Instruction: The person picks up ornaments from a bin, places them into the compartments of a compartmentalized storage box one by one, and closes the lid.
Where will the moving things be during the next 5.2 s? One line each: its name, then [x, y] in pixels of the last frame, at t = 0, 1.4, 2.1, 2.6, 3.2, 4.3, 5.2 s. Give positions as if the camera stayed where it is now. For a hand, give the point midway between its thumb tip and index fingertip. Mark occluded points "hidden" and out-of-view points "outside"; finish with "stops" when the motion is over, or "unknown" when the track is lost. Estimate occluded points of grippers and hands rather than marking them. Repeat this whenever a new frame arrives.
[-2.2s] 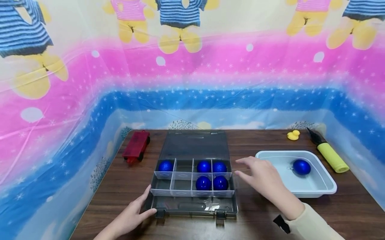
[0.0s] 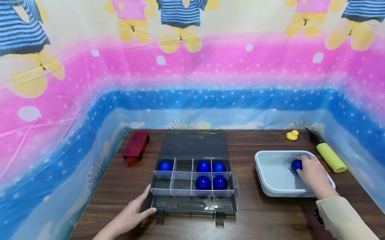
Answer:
blue ball ornament: [297, 166] [273, 155] [232, 152] [203, 157] [185, 160] [184, 166] [184, 166]
right hand: [289, 162] [265, 154] [227, 150] [199, 155] [181, 158] [183, 162] [221, 147]

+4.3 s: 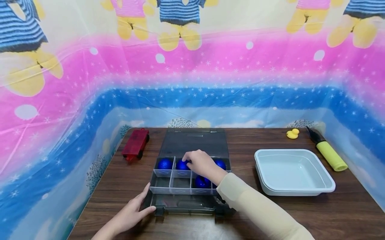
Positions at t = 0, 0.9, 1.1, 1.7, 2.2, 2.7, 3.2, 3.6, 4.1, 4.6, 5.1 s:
translucent gray storage box lid: [195, 142] [195, 142] [195, 142] [195, 142] [195, 142] [195, 142] [195, 142] [194, 143] [195, 137] [193, 133] [192, 134]
left hand: [152, 189] [152, 188] [152, 189] [152, 189] [148, 174] [154, 153] [158, 156] [158, 156] [158, 155] [158, 153] [156, 145]
right hand: [182, 160] [220, 146] [224, 148] [223, 153] [223, 154] [223, 155] [223, 155] [223, 154] [224, 152] stops

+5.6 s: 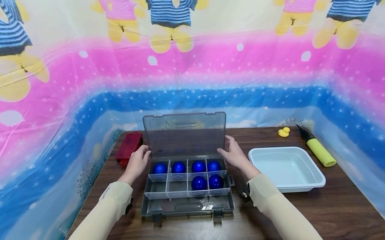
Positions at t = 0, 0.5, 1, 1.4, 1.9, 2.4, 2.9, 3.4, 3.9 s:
translucent gray storage box lid: [186, 136] [187, 135] [186, 139] [185, 148] [186, 172] [188, 182] stops
left hand: [149, 148] [150, 148] [143, 140] [138, 150] [141, 180] [146, 199] [151, 206] [153, 207] [152, 204]
right hand: [217, 140] [219, 126] [221, 132] [223, 145] [222, 176] [217, 197] [212, 205] [216, 199] [217, 202]

